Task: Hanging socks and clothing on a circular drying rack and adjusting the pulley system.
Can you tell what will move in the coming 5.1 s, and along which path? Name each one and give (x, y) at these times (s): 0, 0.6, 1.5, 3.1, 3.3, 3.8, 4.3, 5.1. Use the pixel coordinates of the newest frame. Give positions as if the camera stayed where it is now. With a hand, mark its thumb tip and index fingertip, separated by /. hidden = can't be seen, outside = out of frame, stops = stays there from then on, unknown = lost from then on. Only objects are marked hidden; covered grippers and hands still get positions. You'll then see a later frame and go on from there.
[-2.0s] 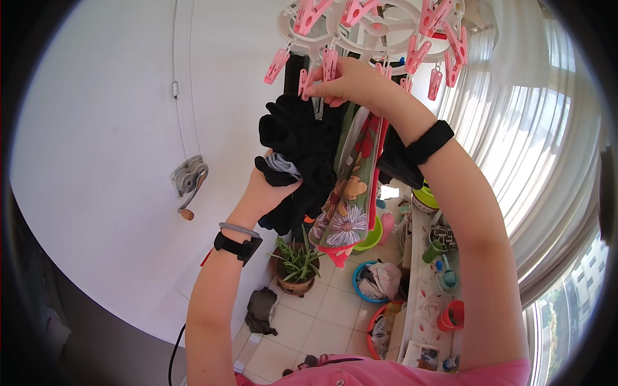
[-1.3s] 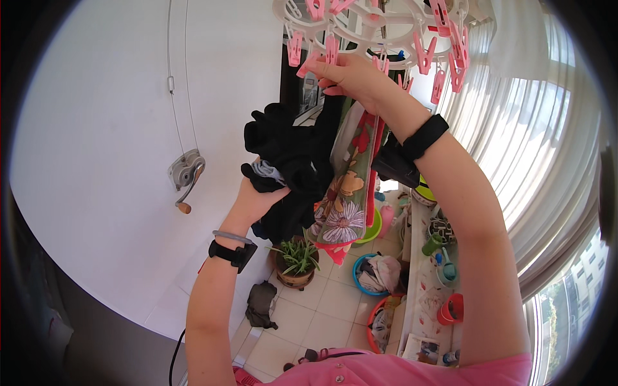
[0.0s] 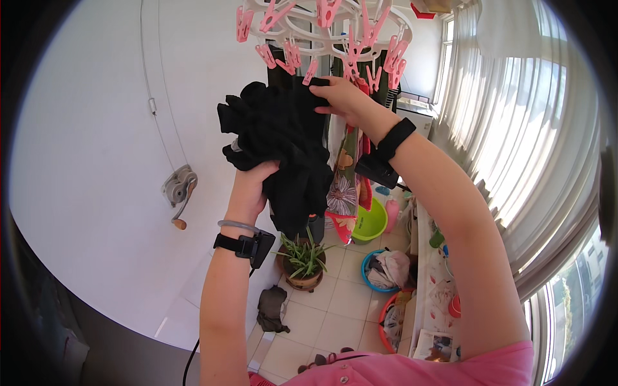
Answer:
white round hanger with pink clips: (326, 24) (327, 21) (283, 22) hidden hidden hidden hidden hidden
bundle of black socks: (280, 147) (293, 153) (233, 205) (279, 254) (280, 280) (276, 332) (260, 375) outside
grey and navy sock: hidden hidden hidden hidden hidden hidden (240, 383) outside
left hand: (278, 164)/(273, 139) (292, 167)/(290, 145) (222, 216)/(229, 194) (272, 263)/(272, 247) (270, 291)/(273, 278) (279, 344)/(277, 333) (258, 379)/(251, 371) outside
right hand: (311, 89)/(310, 84) (301, 69)/(301, 83) (354, 109)/(354, 96) (358, 183)/(351, 192) (318, 276)/(312, 267) (285, 328)/(273, 312) (260, 369)/(250, 363) outside

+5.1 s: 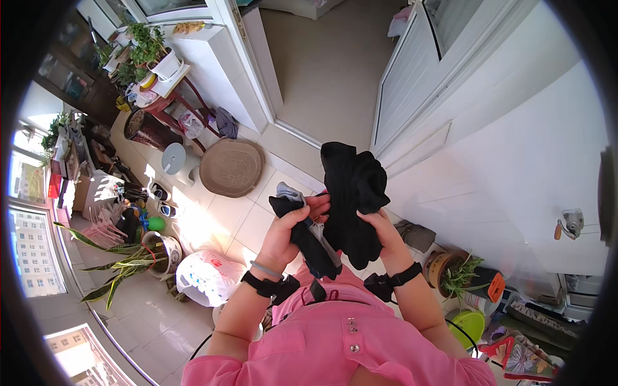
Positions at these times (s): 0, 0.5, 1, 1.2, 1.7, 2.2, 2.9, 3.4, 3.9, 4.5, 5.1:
bundle of black socks: (353, 198) (365, 142) (302, 55) (291, 24) outside outside (238, 3) outside outside hidden hidden
grey and navy sock: (304, 212) (249, 158) (181, 97) (167, 97) hidden hidden hidden (208, 43) (259, 89) (420, 280) (458, 372)
grey and navy sock: hidden hidden hidden hidden hidden hidden hidden (222, 51) (256, 111) (407, 271) (443, 372)
black sock: (309, 241) (284, 199) (206, 121) (188, 115) (178, 110) (188, 81) (199, 75) (211, 56) (243, 110) (381, 244) (451, 356)
left hand: (306, 208)/(316, 199) (263, 159)/(270, 171) (194, 102)/(200, 106) (177, 100)/(181, 103) (161, 100)/(165, 103) (168, 78)/(172, 80) (179, 72)/(183, 75) (204, 46)/(214, 43) (249, 99)/(262, 95) (390, 238)/(398, 235) (464, 360)/(466, 355)
right hand: (359, 212)/(353, 196) (377, 149)/(367, 139) (314, 53)/(312, 54) (300, 22)/(296, 25) outside outside outside (263, 24)/(261, 27) (268, 87)/(272, 87) (426, 294)/(427, 285) (459, 373)/(461, 368)

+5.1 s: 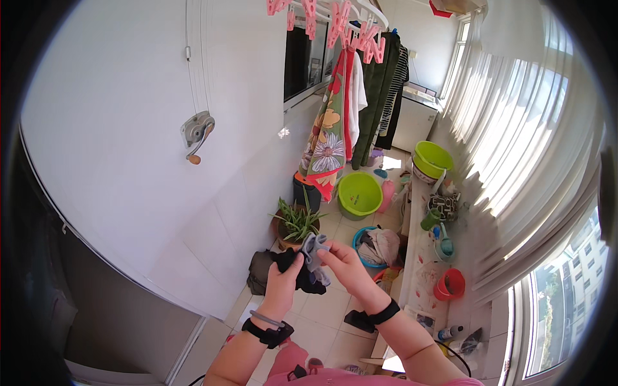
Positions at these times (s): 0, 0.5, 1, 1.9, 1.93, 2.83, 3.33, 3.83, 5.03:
white round hanger with pink clips: (333, 12) (333, 12) (333, 12) outside outside outside outside outside outside
grey and navy sock: (315, 256) (319, 172) (328, 125) (357, 87) (358, 86) (349, 79) (370, 72) stops
grey and navy sock: (319, 272) (291, 191) (308, 148) (337, 108) (338, 107) (333, 122) (323, 110) (318, 115) (311, 82)
black sock: (297, 270) (286, 157) (303, 101) (337, 61) (338, 60) (306, 93) (294, 107) (291, 106) (287, 67)
left hand: (300, 255)/(301, 248) (303, 168)/(304, 151) (323, 105)/(318, 101) (359, 70)/(349, 64) (360, 70)/(350, 63) (321, 79)/(320, 74) (308, 85)/(309, 80) (310, 90)/(305, 85) (311, 50)/(307, 42)
right hand: (319, 252)/(315, 250) (326, 164)/(321, 155) (379, 75)/(392, 67) (365, 44)/(368, 47) (365, 44)/(368, 48) (380, 72)/(385, 66) (324, 92)/(326, 90) (321, 90)/(327, 92) (337, 1)/(324, 13)

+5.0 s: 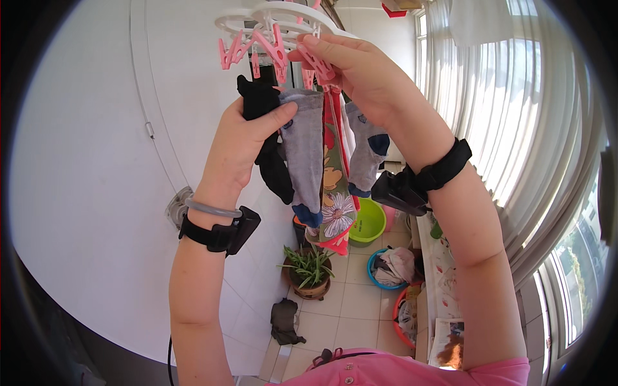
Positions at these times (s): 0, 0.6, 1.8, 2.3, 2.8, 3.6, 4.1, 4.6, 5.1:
white round hanger with pink clips: (288, 27) (287, 33) (285, 40) (285, 40) (285, 40) (285, 40) (286, 28) (291, 39) (298, 41)
grey and navy sock: (303, 152) (307, 152) (317, 108) stops
black sock: (267, 135) (273, 130) (263, 184) (264, 195) (271, 187) (249, 186) (254, 133) (273, 127) (293, 138)
black sock: hidden hidden (276, 215) (255, 210) (250, 195) (223, 180) (227, 165) (242, 160) (253, 157)
left hand: (292, 108)/(284, 95) (309, 105)/(295, 99) (266, 183)/(271, 145) (257, 179)/(261, 163) (223, 169)/(241, 163) (239, 147)/(243, 146) (242, 99)/(245, 100) (273, 91)/(277, 90) (272, 97)/(273, 92)
right hand: (314, 37)/(299, 56) (319, 47)/(306, 53) (277, 173)/(282, 155) (271, 181)/(270, 167) (282, 166)/(280, 163) (262, 155)/(266, 125) (266, 34)/(269, 43) (291, 41)/(268, 59) (315, 52)/(297, 68)

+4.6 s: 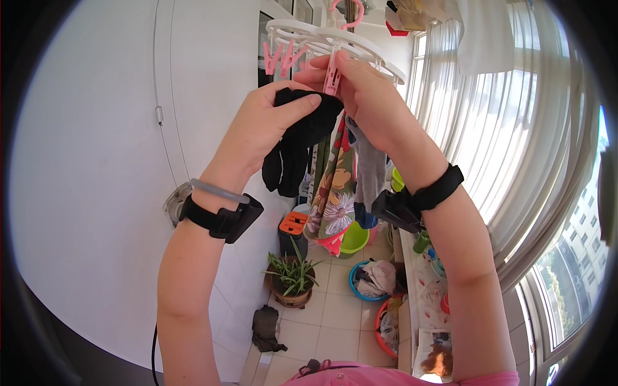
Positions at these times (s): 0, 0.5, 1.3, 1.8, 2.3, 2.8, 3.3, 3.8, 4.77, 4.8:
black sock: (307, 130) (325, 144) (375, 124) stops
black sock: (274, 159) (285, 157) (325, 176) (307, 175) (287, 180) (290, 184) (277, 168) (306, 189) (300, 186) (301, 185)
left hand: (318, 96)/(318, 95) (314, 101)/(310, 97) (327, 128)/(325, 122) (312, 132)/(302, 136) (288, 129)/(285, 136) (280, 126)/(281, 131) (280, 153)/(287, 146) (283, 148)/(285, 154) (284, 148)/(285, 149) (284, 148)/(286, 148)
right hand: (343, 52)/(313, 64) (363, 67)/(337, 78) (341, 140)/(343, 132) (319, 112)/(306, 121) (310, 139)/(309, 141) (324, 114)/(318, 115) (308, 116)/(299, 117) (296, 144)/(306, 139) (294, 161)/(297, 146) (294, 159)/(298, 145)

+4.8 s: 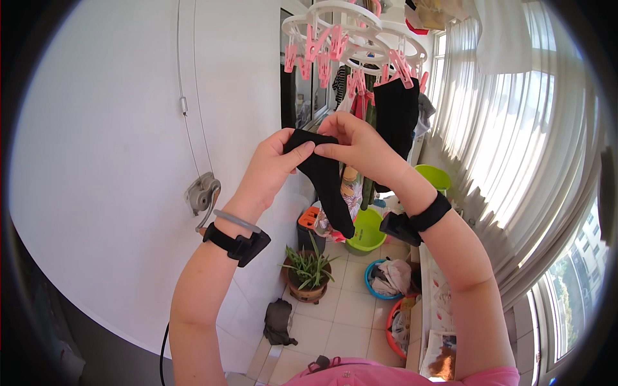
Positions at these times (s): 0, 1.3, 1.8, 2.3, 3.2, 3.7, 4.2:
white round hanger with pink clips: (353, 37) (353, 37) (361, 33) (361, 45) (371, 55) (367, 50) (367, 50)
black sock: (325, 179) (303, 157) (316, 118) (323, 128) (311, 141) (336, 99) (336, 99)
left hand: (308, 141)/(310, 142) (296, 118)/(298, 116) (307, 70)/(309, 72) (328, 87)/(321, 80) (318, 84)/(317, 80) (262, 187)/(267, 183) (192, 223)/(208, 220)
right hand: (318, 153)/(322, 139) (332, 72)/(332, 74) (329, 20)/(322, 35) (326, 43)/(324, 57) (341, 61)/(338, 64) (354, 222)/(360, 170) (392, 293)/(391, 282)

